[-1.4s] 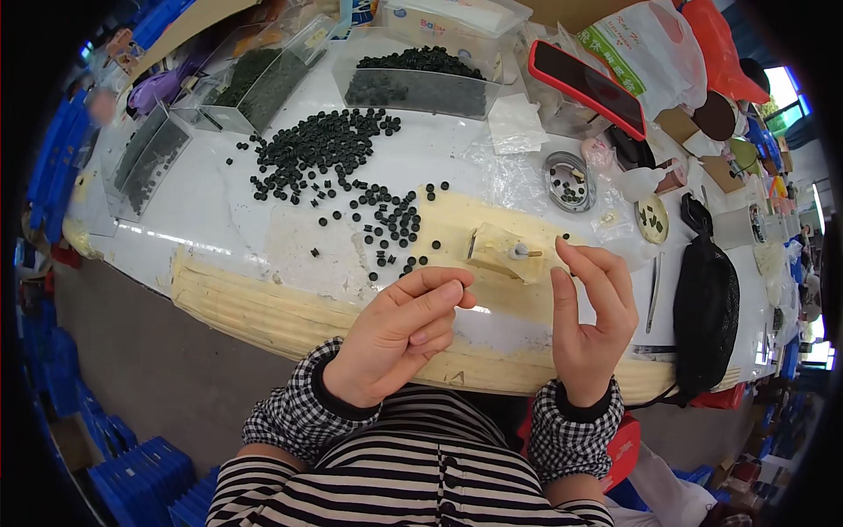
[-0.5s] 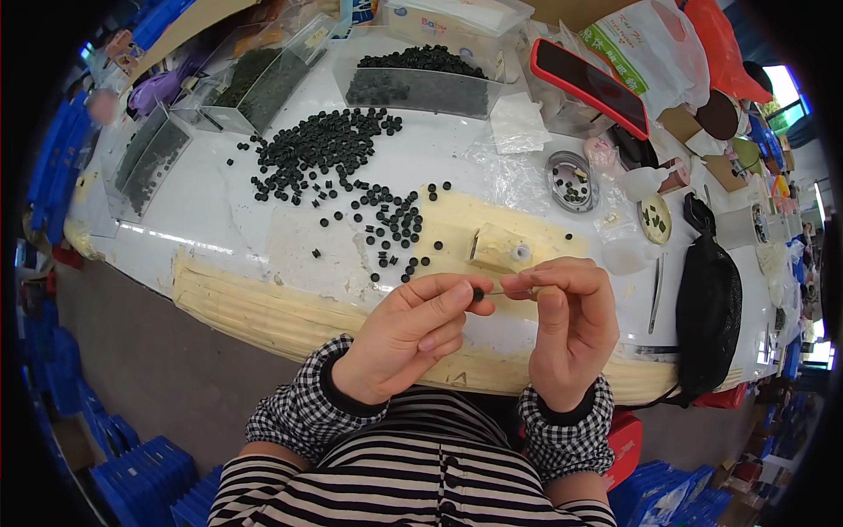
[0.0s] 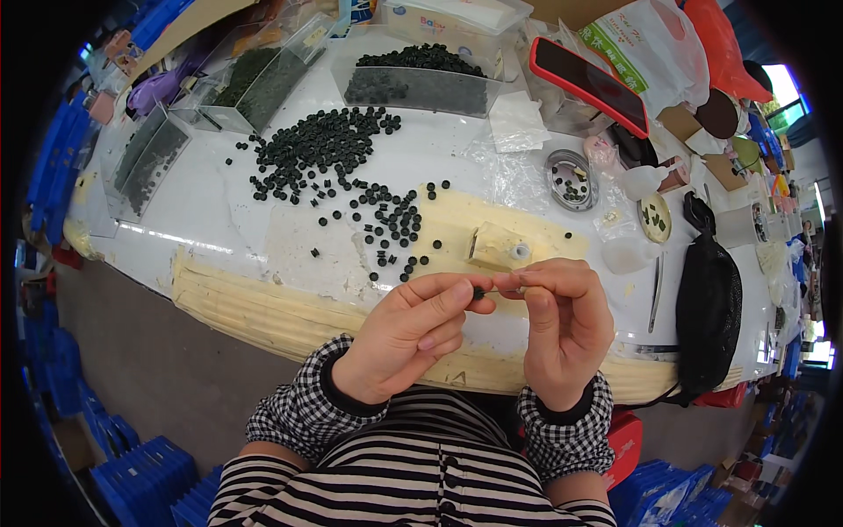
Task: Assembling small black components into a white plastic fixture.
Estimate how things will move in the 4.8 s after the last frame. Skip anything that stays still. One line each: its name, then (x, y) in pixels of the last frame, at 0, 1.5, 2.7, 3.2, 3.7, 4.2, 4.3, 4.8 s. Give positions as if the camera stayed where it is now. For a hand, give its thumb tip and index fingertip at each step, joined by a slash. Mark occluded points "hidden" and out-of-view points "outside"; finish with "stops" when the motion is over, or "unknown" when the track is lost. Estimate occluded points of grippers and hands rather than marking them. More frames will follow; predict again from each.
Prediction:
thin needle applicator with a wooden handle: (516, 291) (534, 243) stops
handful of small black components: hidden (414, 309) (397, 308) stops
left hand: (455, 285)/(486, 281) (467, 296)/(477, 271) (464, 302)/(470, 280) (465, 303)/(469, 281) (463, 303)/(470, 281) (463, 302)/(476, 271) stops
right hand: (525, 287)/(525, 278) (483, 323)/(486, 285) stops

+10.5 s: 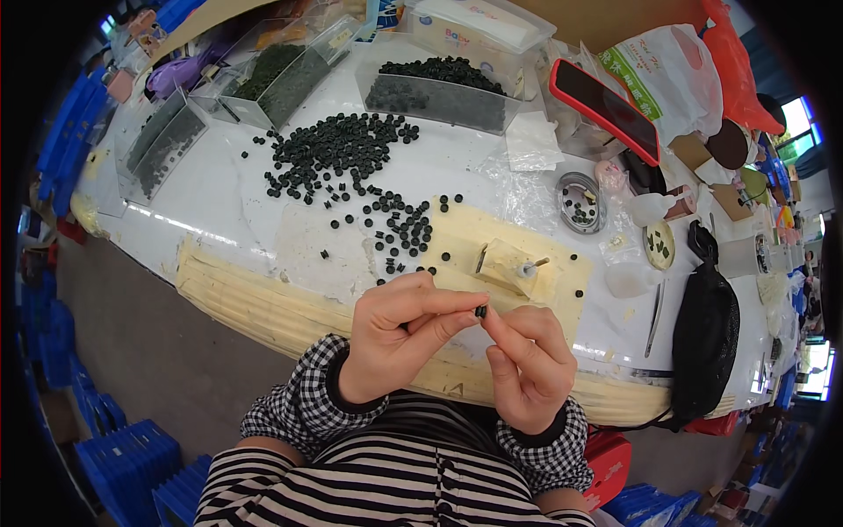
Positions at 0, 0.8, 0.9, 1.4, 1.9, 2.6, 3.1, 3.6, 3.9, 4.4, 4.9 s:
thin needle applicator with a wooden handle: (541, 262) (541, 262) (541, 262) (541, 262) (541, 262) (541, 262) (540, 265) (529, 298) (525, 298) (559, 284) (540, 262)
handful of small black components: hidden (395, 282) (401, 286) (450, 321) (450, 330) hidden hidden (441, 301) (441, 302) (436, 296) (406, 298)
left hand: (468, 320)/(481, 294) (384, 260)/(411, 232) (391, 267)/(425, 240) (436, 286)/(483, 278) (458, 298)/(492, 296) (452, 290)/(476, 283) (452, 279)/(482, 269) (460, 299)/(488, 280) (461, 299)/(489, 281) (459, 296)/(482, 277) (457, 302)/(463, 277)
right hand: (480, 346)/(485, 311) (494, 338)/(497, 303) (494, 336)/(497, 302) (478, 329)/(477, 302) (487, 331)/(488, 308) (537, 314)/(548, 287) (545, 274)/(556, 254) (547, 295)/(541, 283) (544, 294)/(535, 284) (565, 284)/(569, 275) (539, 296)/(550, 263)

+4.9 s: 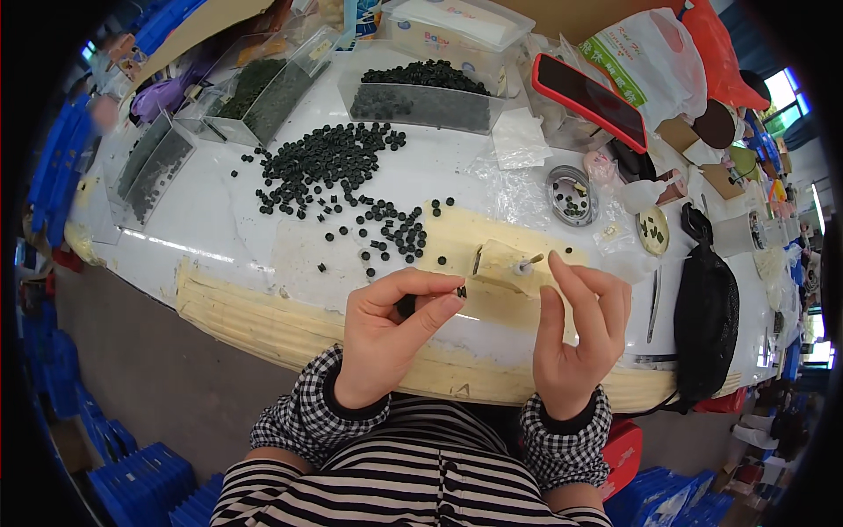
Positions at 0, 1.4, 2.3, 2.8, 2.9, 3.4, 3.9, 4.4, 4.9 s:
small black round component: (460, 291) (477, 303) stops
left hand: (456, 304)/(460, 280) (463, 316)/(471, 290) (462, 318)/(468, 295) stops
right hand: (536, 292)/(545, 259) (485, 336)/(483, 304) stops

